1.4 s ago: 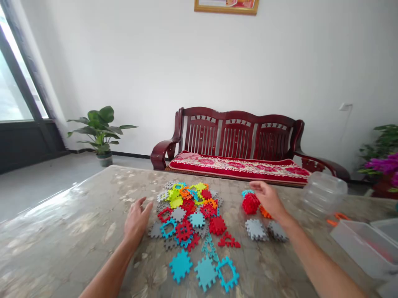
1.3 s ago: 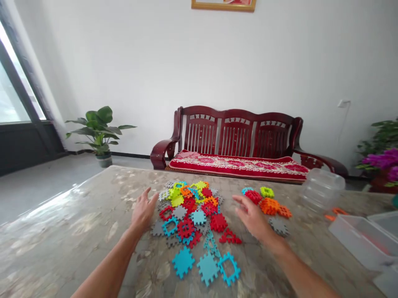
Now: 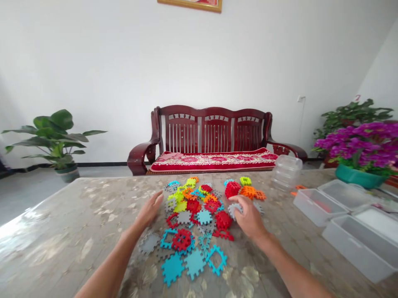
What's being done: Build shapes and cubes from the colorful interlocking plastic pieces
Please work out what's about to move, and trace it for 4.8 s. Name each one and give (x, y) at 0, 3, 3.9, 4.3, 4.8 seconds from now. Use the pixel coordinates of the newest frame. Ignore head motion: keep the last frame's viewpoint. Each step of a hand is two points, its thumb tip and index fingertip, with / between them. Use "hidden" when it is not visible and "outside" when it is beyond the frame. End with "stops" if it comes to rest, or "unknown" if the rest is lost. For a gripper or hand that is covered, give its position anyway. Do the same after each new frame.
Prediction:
light gray square tile stack: (235, 210) (236, 212) (236, 211) (237, 211) (242, 207)
orange tile stack: (250, 192) (248, 193) (260, 192) stops
left hand: (161, 196)/(162, 192) (161, 204)/(163, 203) stops
right hand: (237, 210)/(229, 201) (252, 200)/(241, 188) (245, 218)/(227, 204) (244, 217)/(229, 208) (254, 213)/(237, 196)

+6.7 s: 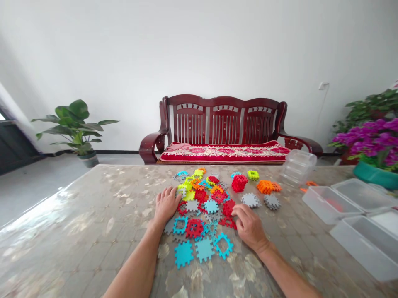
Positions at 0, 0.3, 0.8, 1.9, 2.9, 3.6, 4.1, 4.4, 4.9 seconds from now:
solid bright blue square tile: (183, 254) (183, 254) (183, 254) (183, 254) (183, 254) (183, 254) (186, 263) (188, 250) (190, 247)
blue tile with shaped cutout: (223, 246) (223, 246) (223, 246) (223, 246) (223, 246) (223, 246) (229, 247) (229, 243) (216, 207)
left hand: (180, 195)/(178, 189) (180, 187)/(183, 185) (190, 178)/(183, 172) (207, 170)/(202, 167) (224, 181)/(223, 179) (213, 198)/(214, 196) (182, 279)/(201, 229) (182, 256)/(200, 234) (185, 253)/(198, 231)
right hand: (242, 220)/(231, 217) (235, 215)/(227, 211) (227, 223)/(221, 207) (226, 223)/(221, 209) (225, 222)/(221, 209) (227, 219)/(222, 207) (228, 257)/(223, 235) (237, 251)/(221, 233) (224, 212)/(215, 194)

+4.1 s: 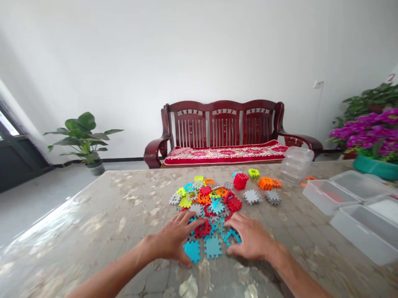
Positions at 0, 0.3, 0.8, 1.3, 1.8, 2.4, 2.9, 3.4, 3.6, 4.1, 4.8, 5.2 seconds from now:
solid bright blue square tile: (193, 251) (195, 239) (197, 238) (195, 239) (194, 229) (197, 228) (198, 211) (195, 192) stops
solid pale teal square tile: (213, 247) (213, 247) (213, 247) (213, 247) (213, 247) (213, 247) (213, 247) (213, 247) (213, 247) (213, 247) (213, 247) (213, 255)
blue tile with shaped cutout: (232, 238) (233, 234) (219, 201) (216, 203) stops
red perforated square tile: (203, 228) (203, 228) (203, 228) (203, 226) (203, 205) (202, 191) (202, 191) hidden hidden hidden hidden hidden
blue tile with small opening: hidden hidden hidden hidden (213, 204) (212, 195) stops
left hand: (190, 268)/(206, 223) (189, 249)/(205, 228) (191, 245)/(203, 226) (189, 250)/(198, 231) (194, 217)/(200, 202) (194, 236)/(200, 224) (194, 218)/(200, 206) (176, 245)/(184, 230) (171, 254)/(184, 233) (172, 248)/(183, 234) (194, 218)/(198, 206) (206, 273)/(214, 245)
right hand: (232, 248)/(227, 228) (240, 242)/(225, 227) (226, 206)/(217, 191) (215, 232)/(204, 226) (209, 213)/(200, 200) (223, 232)/(220, 225) (224, 213)/(213, 203) unknown

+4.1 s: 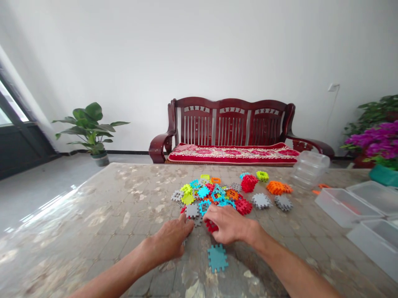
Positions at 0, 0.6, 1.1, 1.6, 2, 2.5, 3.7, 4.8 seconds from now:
solid pale teal square tile: (218, 257) (218, 257) (220, 257) (217, 234) (198, 197) stops
blue tile with shaped cutout: (226, 204) (226, 204) (226, 204) (226, 204) (226, 204) (222, 203) (250, 172) (242, 174)
left hand: (178, 249)/(189, 234) (202, 218)/(205, 206) (213, 278)/(222, 249) (206, 247)/(219, 227) (189, 189)/(185, 175) (171, 192)/(166, 186) (173, 193)/(175, 189) (173, 193)/(175, 190)
right hand: (215, 231)/(207, 224) (241, 205)/(236, 192) (242, 211)/(237, 201) (239, 209)/(234, 200) (234, 210)/(229, 199) (223, 210)/(222, 201) (253, 176)/(249, 166) (252, 176)/(244, 170)

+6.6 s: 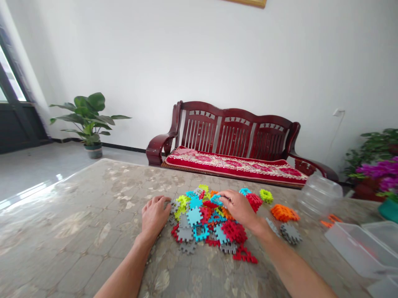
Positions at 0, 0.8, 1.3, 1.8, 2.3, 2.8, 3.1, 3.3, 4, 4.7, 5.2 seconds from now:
blue tile with small opening: (217, 200) (219, 203) (222, 203) (221, 200) (250, 185) (247, 190) stops
gray square tile: hidden hidden hidden hidden (237, 207) (237, 207) (237, 207) (237, 207) (232, 204) (235, 205) (277, 216)
right hand: (220, 199)/(215, 198) (220, 200)/(214, 195) (223, 201)/(218, 195) (225, 207)/(218, 194) (253, 190)/(244, 180) (251, 196)/(243, 186) (250, 194)/(244, 186) (248, 192)/(245, 186) (230, 212)/(223, 205) (238, 215)/(225, 196) (279, 226)/(270, 205)

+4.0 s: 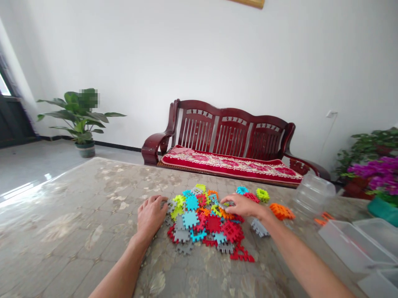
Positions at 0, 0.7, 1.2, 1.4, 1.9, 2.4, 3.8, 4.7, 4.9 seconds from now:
light gray square tile stack: (259, 228) (259, 228) (259, 228) (259, 228) (259, 228) (259, 223) (258, 223) (255, 221) (255, 220)
gray square tile: (229, 204) (232, 204) (273, 214) (270, 222) (263, 223) (259, 221) (259, 220) (255, 219) (255, 218)
right hand: (227, 212)/(220, 204) (235, 214)/(223, 195) (275, 225)/(266, 204) (275, 231)/(263, 210) (273, 234)/(259, 211) (257, 227)/(259, 212) (259, 227)/(260, 213) (254, 227)/(258, 207) (253, 226)/(255, 207)

